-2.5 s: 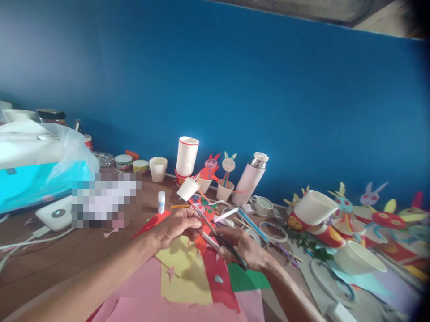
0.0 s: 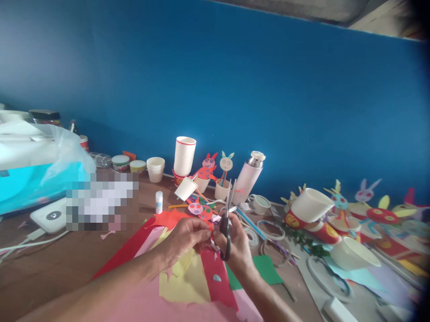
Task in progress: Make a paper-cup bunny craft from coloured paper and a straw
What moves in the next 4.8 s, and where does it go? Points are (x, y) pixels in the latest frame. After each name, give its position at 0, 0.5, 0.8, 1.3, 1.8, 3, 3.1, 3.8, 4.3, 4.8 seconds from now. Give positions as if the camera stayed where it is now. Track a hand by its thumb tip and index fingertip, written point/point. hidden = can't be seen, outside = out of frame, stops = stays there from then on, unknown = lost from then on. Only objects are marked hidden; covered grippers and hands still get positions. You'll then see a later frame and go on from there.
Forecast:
black-handled scissors: (226, 222) (216, 225) (210, 231) (209, 233) (208, 233) (209, 235) (209, 235) (210, 235) (221, 221) (214, 227)
small red-orange paper cutout: (211, 228) (205, 219) (202, 217) (201, 216) (201, 217) (200, 218) (200, 218) (198, 221) (200, 230) (206, 235)
left hand: (214, 232)/(212, 238) (203, 217)/(201, 223) (202, 216)/(199, 218) (200, 215)/(199, 218) (200, 217)/(200, 218) (200, 217)/(199, 220) (199, 218)/(199, 220) (196, 220)/(196, 222) (201, 230)/(200, 232) (204, 247)/(204, 250)
right hand: (215, 232)/(219, 218) (212, 231)/(210, 227) (209, 241)/(203, 234) (207, 244)/(204, 236) (207, 245)/(202, 236) (206, 246)/(202, 238) (206, 249)/(202, 238) (206, 252)/(206, 242) (217, 231)/(213, 219) (205, 249)/(209, 229)

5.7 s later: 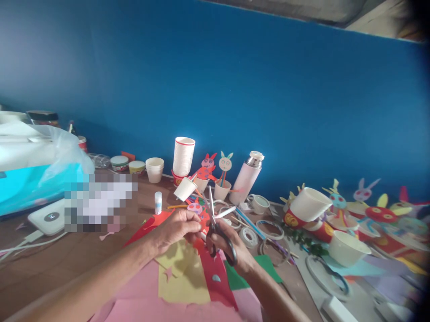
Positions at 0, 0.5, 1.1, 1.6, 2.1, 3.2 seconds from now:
black-handled scissors: (215, 225) (209, 233) (208, 234) (208, 235) (209, 237) (219, 231)
left hand: (203, 227)/(201, 231) (197, 218)/(198, 220) (198, 221)/(198, 225) (196, 222)/(197, 224) stops
right hand: (211, 237)/(209, 230) (209, 245)/(205, 241) (209, 249)/(203, 240) (206, 250)/(203, 240) (205, 252)/(203, 243) (229, 242)/(225, 235)

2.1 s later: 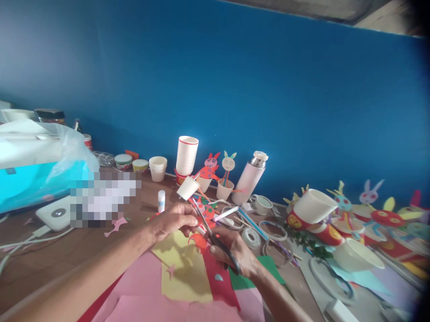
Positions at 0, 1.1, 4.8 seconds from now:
black-handled scissors: (212, 236) (221, 230) (241, 250)
small red-orange paper cutout: (200, 221) (201, 219) (205, 236)
left hand: (200, 223)/(198, 224) (201, 221)/(199, 226) (206, 237)/(203, 241)
right hand: (208, 251)/(206, 243) (231, 242)/(227, 235) unknown

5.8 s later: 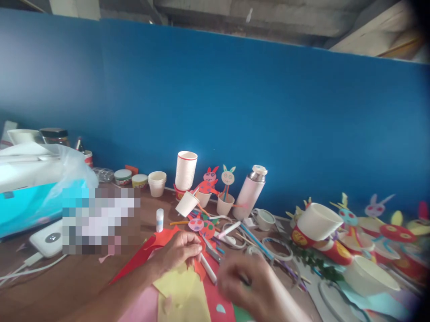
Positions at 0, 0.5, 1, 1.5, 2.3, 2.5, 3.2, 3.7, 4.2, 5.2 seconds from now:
small red-orange paper cutout: (202, 248) (204, 249) (205, 250) (200, 248) (203, 250) (202, 243) (195, 261) (199, 261) (198, 263) (188, 261)
left hand: (203, 247)/(200, 255) (205, 249)/(203, 260) (203, 249)/(204, 252) (202, 244)/(199, 247) (202, 249)/(203, 250) (205, 244)/(205, 244) (193, 257)/(193, 257) (203, 262)/(199, 269) (198, 257)/(192, 267) (187, 257)/(185, 260)
right hand: (226, 270)/(221, 272) (206, 253)/(201, 254) (209, 252)/(206, 257) (211, 246)/(210, 255) (214, 246)/(216, 249) (213, 247)/(214, 251) (202, 265)/(201, 265) (203, 264)/(201, 264) (204, 264)/(199, 261) (210, 239)/(205, 238)

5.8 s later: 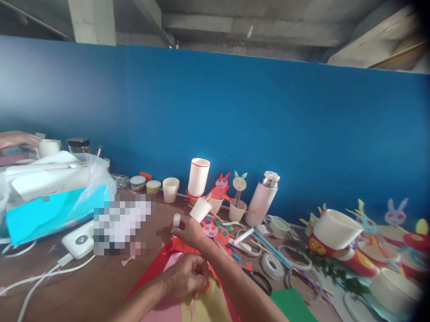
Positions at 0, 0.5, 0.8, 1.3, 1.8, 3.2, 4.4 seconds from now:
white glue stick: (176, 224) (210, 241) (237, 255) (230, 269) (230, 276) (235, 261) (234, 276)
translucent glue stick cap: (177, 218) (208, 235) (234, 248) (226, 266) (222, 273) (212, 320) (212, 320)
small red-orange paper cutout: (206, 284) (206, 266) (208, 270) (216, 277) hidden (212, 265) (216, 272)
left hand: (202, 285)/(206, 286) (205, 264)/(204, 264) (208, 265)/(204, 265) (209, 275)/(215, 279) (219, 266)/(215, 282) (209, 258)/(211, 251) (219, 267)/(222, 273)

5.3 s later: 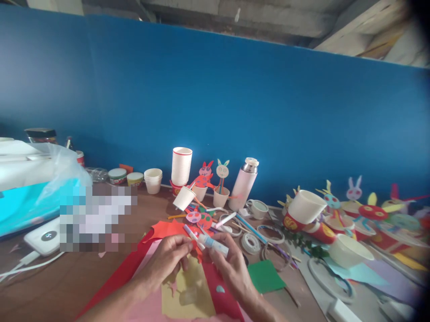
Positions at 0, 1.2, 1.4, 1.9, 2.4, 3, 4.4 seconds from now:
white glue stick: (214, 245) (201, 246) (201, 245) (200, 246) (201, 248) (201, 247) (219, 238)
right hand: (211, 248)/(211, 244) (208, 253)/(206, 265) (206, 254)/(205, 264) (208, 252)/(207, 271) (209, 250)/(209, 279) (212, 247)/(210, 279) (217, 242)/(214, 236)

